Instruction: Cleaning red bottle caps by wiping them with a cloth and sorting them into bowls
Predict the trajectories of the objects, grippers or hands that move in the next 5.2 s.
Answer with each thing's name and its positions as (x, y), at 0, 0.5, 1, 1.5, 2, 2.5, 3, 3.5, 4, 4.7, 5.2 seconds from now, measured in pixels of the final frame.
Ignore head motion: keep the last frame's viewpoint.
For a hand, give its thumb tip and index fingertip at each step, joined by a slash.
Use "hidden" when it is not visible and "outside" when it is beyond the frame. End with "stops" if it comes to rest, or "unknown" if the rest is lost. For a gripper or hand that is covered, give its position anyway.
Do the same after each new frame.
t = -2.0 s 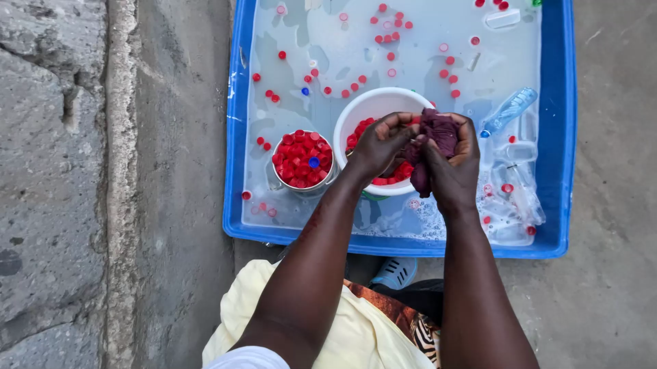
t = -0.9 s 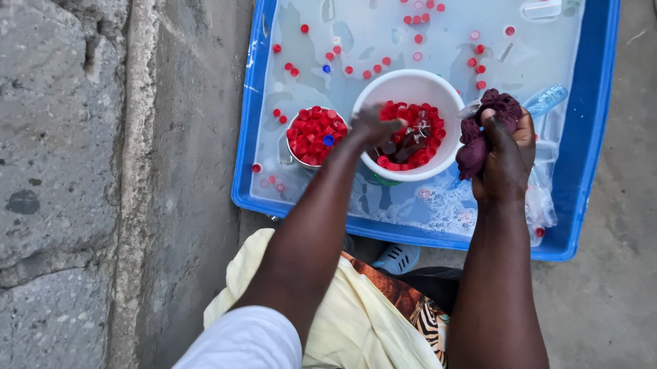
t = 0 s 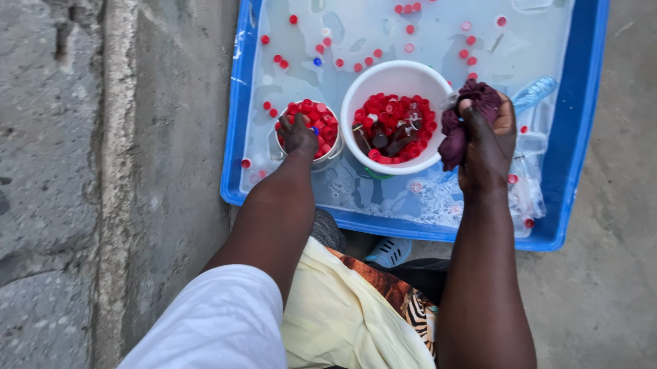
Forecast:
maroon cloth: (468, 117) (470, 115) (468, 116) (468, 114) (467, 115) (450, 124) (458, 125) (448, 113) (464, 121) (460, 118) (453, 122)
handful of red caps with one blue cap: (315, 131) (315, 131) (315, 131) (308, 129) (304, 126) (345, 93) (427, 125) (403, 99) (414, 104) (401, 89) (430, 96)
left hand: (310, 130)/(306, 124) (309, 129)/(302, 128) (309, 132)/(304, 129) (307, 132)/(306, 130) (302, 123)/(304, 121) (339, 80)/(334, 77) (416, 108)/(431, 97) (408, 83)/(408, 85) (445, 111)/(451, 91) (407, 72)/(425, 66) (442, 96)/(456, 73)
right hand: (466, 101)/(482, 93) (466, 100)/(481, 92) (465, 99)/(480, 92) (464, 97)/(479, 90) (464, 99)/(478, 92) (445, 111)/(459, 98) (441, 114)/(464, 98) (425, 111)/(454, 91) (453, 110)/(469, 100) (453, 112)/(470, 93) (435, 119)/(461, 103)

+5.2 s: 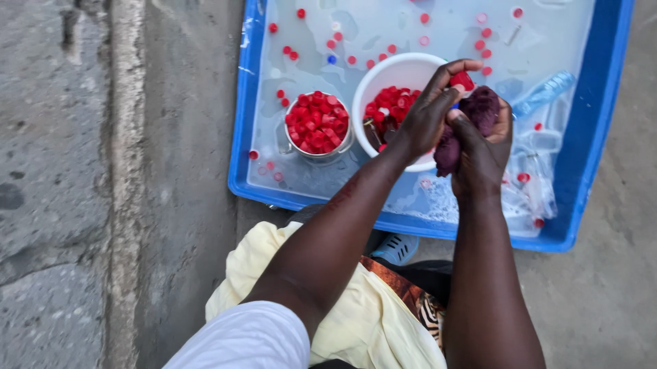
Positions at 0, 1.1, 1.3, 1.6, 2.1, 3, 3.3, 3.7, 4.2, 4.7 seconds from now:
maroon cloth: (472, 118) (470, 123) (479, 118) (500, 117) (499, 115) (451, 120) (487, 117) (494, 118) (536, 116) (515, 111)
handful of red caps with one blue cap: (459, 92) (449, 90) (448, 98) (461, 105) (459, 104) (449, 77) (434, 75) (455, 102) (433, 99) (398, 109)
left hand: (462, 90)/(479, 66) (466, 91)/(459, 84) (458, 83)/(461, 87) (475, 112)/(484, 96) (476, 113)/(479, 96) (442, 77)/(450, 64) (430, 76)/(444, 53) (471, 110)/(480, 90) (431, 90)/(441, 81) (341, 90)/(326, 63)
right hand: (453, 114)/(482, 97) (454, 123)/(470, 105) (458, 117)/(481, 102) (486, 106)/(502, 100) (483, 102)/(505, 98) (436, 120)/(453, 98) (461, 110)/(487, 98) (473, 110)/(499, 101) (520, 112)/(555, 97) (498, 110)/(526, 101)

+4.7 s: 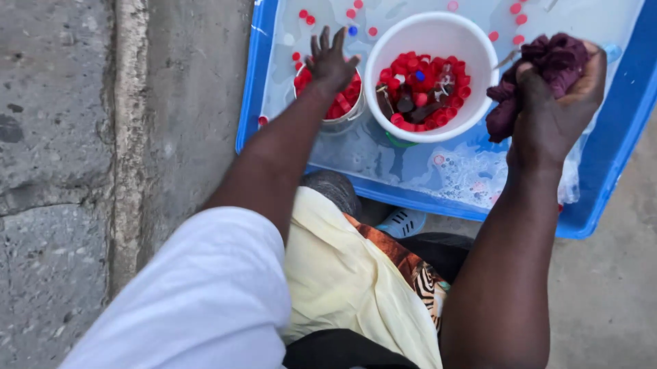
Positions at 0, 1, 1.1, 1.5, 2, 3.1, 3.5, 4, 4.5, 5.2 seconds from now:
maroon cloth: (544, 72) (526, 68) (521, 68) (498, 69) (457, 60) (496, 60) (492, 64) (512, 70) (499, 72) (494, 64)
handful of red bottle caps: hidden hidden (328, 77) (310, 42) (422, 46) (419, 44) (439, 46) (463, 62) (449, 53) (452, 69)
left hand: (357, 56)/(343, 27) (329, 87)/(337, 76) (327, 84)/(333, 73) (288, 30)/(317, 25) (407, 25)/(412, 52) (418, 20)/(441, 31) (449, 35)/(467, 38) (482, 63)/(484, 52) (470, 52)/(473, 52) (467, 34)/(473, 69)
right hand: (524, 71)/(558, 59) (508, 67)/(537, 51) (504, 70)/(529, 52) (481, 70)/(510, 51) (431, 65)/(457, 41) (473, 59)/(497, 43) (467, 59)/(498, 45) (495, 55)/(523, 48) (478, 69)/(498, 51) (470, 68)/(498, 38)

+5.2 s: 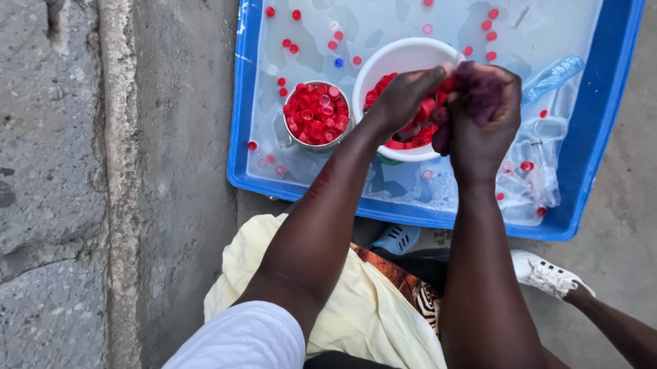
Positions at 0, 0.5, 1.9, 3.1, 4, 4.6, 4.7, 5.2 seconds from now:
maroon cloth: (474, 95) (485, 95) (482, 113) (475, 100) (477, 104) (496, 93) (515, 96) (484, 103)
handful of red bottle caps: (434, 97) (432, 109) (455, 84) (440, 94) (429, 83) (438, 73) (437, 73) (446, 84)
left hand: (446, 68)/(454, 96) (452, 79)/(449, 105) (466, 84)/(481, 63) (454, 59)/(456, 85) (460, 83)/(463, 56) (445, 69)/(447, 71) (445, 73)/(444, 70) (454, 85)/(461, 76)
right hand: (451, 98)/(476, 73) (456, 81)/(481, 75) (497, 91)/(497, 80) (453, 110)/(476, 66) (485, 86)/(495, 73) (474, 87)/(503, 59) (510, 85)/(533, 67) (479, 85)/(496, 72)

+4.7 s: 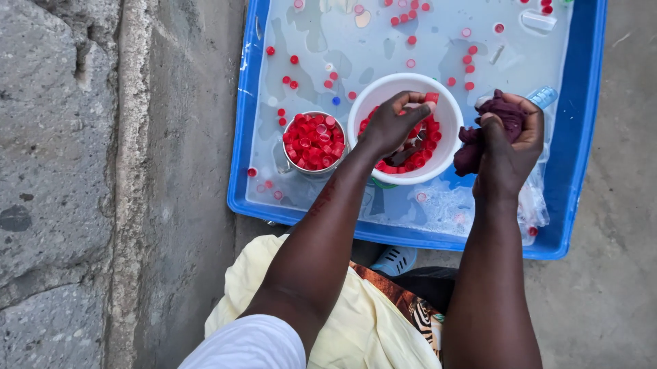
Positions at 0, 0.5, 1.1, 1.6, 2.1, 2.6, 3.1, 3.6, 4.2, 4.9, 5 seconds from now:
maroon cloth: (493, 125) (467, 132) (473, 133) (456, 131) (464, 134) (467, 131) (467, 135) (486, 132) (469, 129) (478, 128) (451, 129)
handful of red bottle caps: (424, 106) (433, 115) (439, 120) (421, 133) (432, 117) (438, 117) (442, 123) (440, 132) (435, 117) (414, 115) (408, 110)
left hand: (431, 105)/(430, 103) (439, 116)/(446, 108) (450, 134)/(462, 107) (437, 105)/(439, 121) (438, 101)/(443, 105) (443, 83)/(467, 94) (446, 94)/(466, 101) (441, 117)/(457, 120) (444, 117)/(450, 109) (413, 82)/(436, 103) (399, 76)/(428, 89)
right hand: (488, 116)/(506, 101) (461, 116)/(475, 105) (463, 118)/(477, 108) (437, 128)/(453, 106) (466, 118)/(471, 102) (448, 119)/(464, 106) (448, 130)/(463, 113) (473, 127)/(487, 109) (455, 126)/(471, 104) (468, 124)/(487, 100) (426, 134)/(445, 105)

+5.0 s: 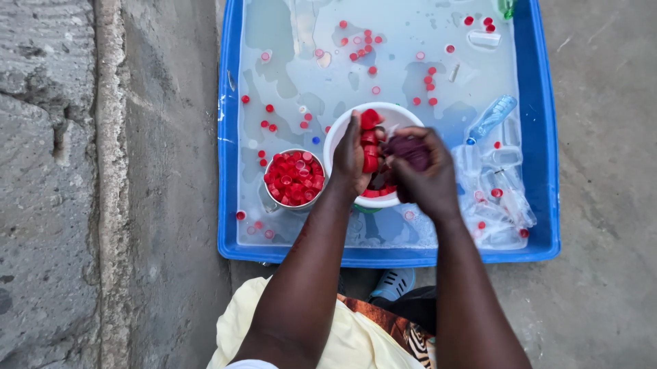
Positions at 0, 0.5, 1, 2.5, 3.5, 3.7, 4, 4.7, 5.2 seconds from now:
maroon cloth: (409, 154) (405, 147) (430, 145) (427, 150) (424, 151) (424, 152) (435, 150) stops
handful of red bottle caps: (370, 140) (371, 137) (400, 150) (396, 151) (396, 143) (395, 155) (399, 151) (373, 139) (396, 154)
left hand: (355, 112)/(385, 118) (354, 121)/(373, 118) (409, 142)/(412, 139) (402, 131)/(409, 142) (403, 135)/(408, 127) (404, 137)/(412, 145) (400, 133)/(413, 131) (373, 122)/(373, 108) (406, 144)/(411, 128)
right hand: (387, 161)/(399, 133) (383, 148)/(402, 122) (410, 148)/(430, 120) (405, 153)/(420, 126) (412, 151)/(424, 130) (410, 157)/(415, 135) (418, 150)/(432, 127) (396, 152)/(428, 117) (408, 156)/(432, 119)

